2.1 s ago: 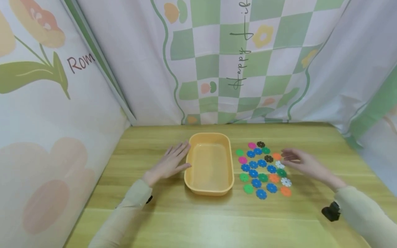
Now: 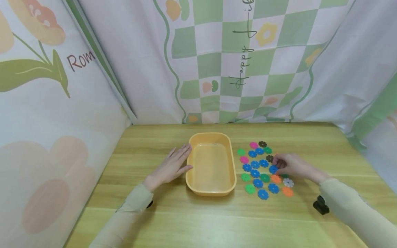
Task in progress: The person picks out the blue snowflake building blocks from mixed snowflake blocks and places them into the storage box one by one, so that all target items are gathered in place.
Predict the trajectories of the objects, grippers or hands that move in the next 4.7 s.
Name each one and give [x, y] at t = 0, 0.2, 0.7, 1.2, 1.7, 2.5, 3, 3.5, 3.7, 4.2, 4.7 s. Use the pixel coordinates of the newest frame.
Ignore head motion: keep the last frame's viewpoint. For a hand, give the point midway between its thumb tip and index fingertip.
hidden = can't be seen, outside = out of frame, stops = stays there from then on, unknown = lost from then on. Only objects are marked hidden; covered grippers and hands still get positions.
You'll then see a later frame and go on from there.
blue snowflake block: [274, 169] [273, 170] [274, 173] [270, 167] [254, 162] [213, 167] [204, 180] [202, 183] stops
right hand: [282, 171] [282, 170] [283, 170] [281, 164] [265, 158] [225, 165] [216, 176] [214, 180] [213, 181] [219, 173] [245, 157]

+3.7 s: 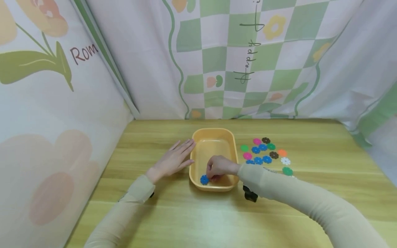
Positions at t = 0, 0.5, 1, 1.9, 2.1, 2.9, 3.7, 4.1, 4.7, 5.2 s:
blue snowflake block: [267, 160] [267, 160] [267, 160] [267, 160] [268, 159] [268, 160] [266, 156] [255, 150] [228, 148] [211, 158]
right hand: [217, 177] [223, 169] [249, 154] [279, 158] [277, 159] [278, 161] [276, 154] [267, 149] [239, 146] [222, 155]

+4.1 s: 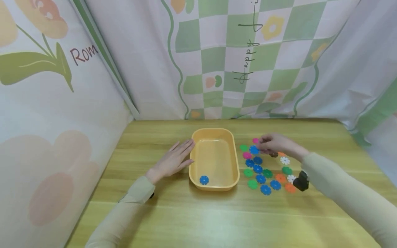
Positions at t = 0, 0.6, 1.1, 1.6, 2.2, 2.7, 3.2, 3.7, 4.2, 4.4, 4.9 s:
blue snowflake block: [254, 149] [227, 148] [211, 158] [206, 166] [204, 170] stops
right hand: [266, 149] [239, 146] [222, 154] [216, 163] [215, 166] [216, 164] [237, 146] [261, 142] [270, 144] [271, 145] [271, 147]

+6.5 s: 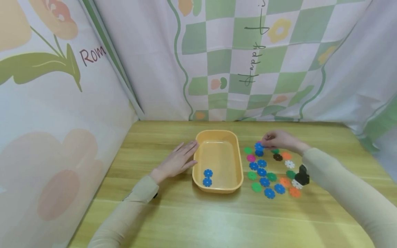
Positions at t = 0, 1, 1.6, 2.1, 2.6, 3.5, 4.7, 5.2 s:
blue snowflake block: [259, 146] [226, 145] [211, 160] [209, 163] stops
right hand: [269, 144] [237, 144] [222, 156] [219, 160] [219, 161] [246, 142] [268, 152] [268, 153]

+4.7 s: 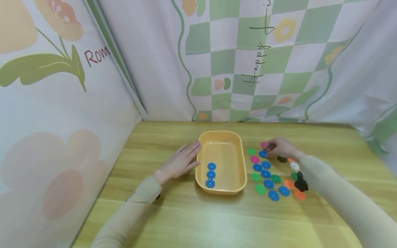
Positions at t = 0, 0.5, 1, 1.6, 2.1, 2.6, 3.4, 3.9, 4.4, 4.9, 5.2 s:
blue snowflake block: [263, 154] [263, 154] [263, 155] [261, 150] [244, 142] [223, 144] [213, 156] [212, 157] stops
right hand: [272, 153] [272, 154] [273, 154] [269, 149] [254, 141] [233, 142] [224, 152] [222, 154] [223, 155] [227, 148] [241, 144]

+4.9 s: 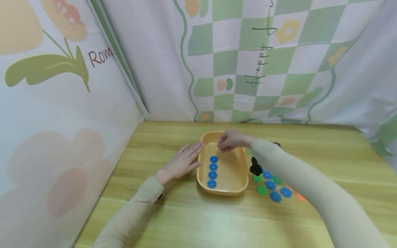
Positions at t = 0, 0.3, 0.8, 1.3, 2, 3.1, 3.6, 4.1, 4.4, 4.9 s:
blue snowflake block: [268, 166] [268, 166] [268, 166] [268, 166] [267, 165] [267, 162] [253, 144] [233, 136] [221, 140] [214, 147]
right hand: [229, 148] [242, 145] [267, 148] [278, 161] [277, 166] [276, 159] [263, 142] [244, 134] [232, 138] [225, 145]

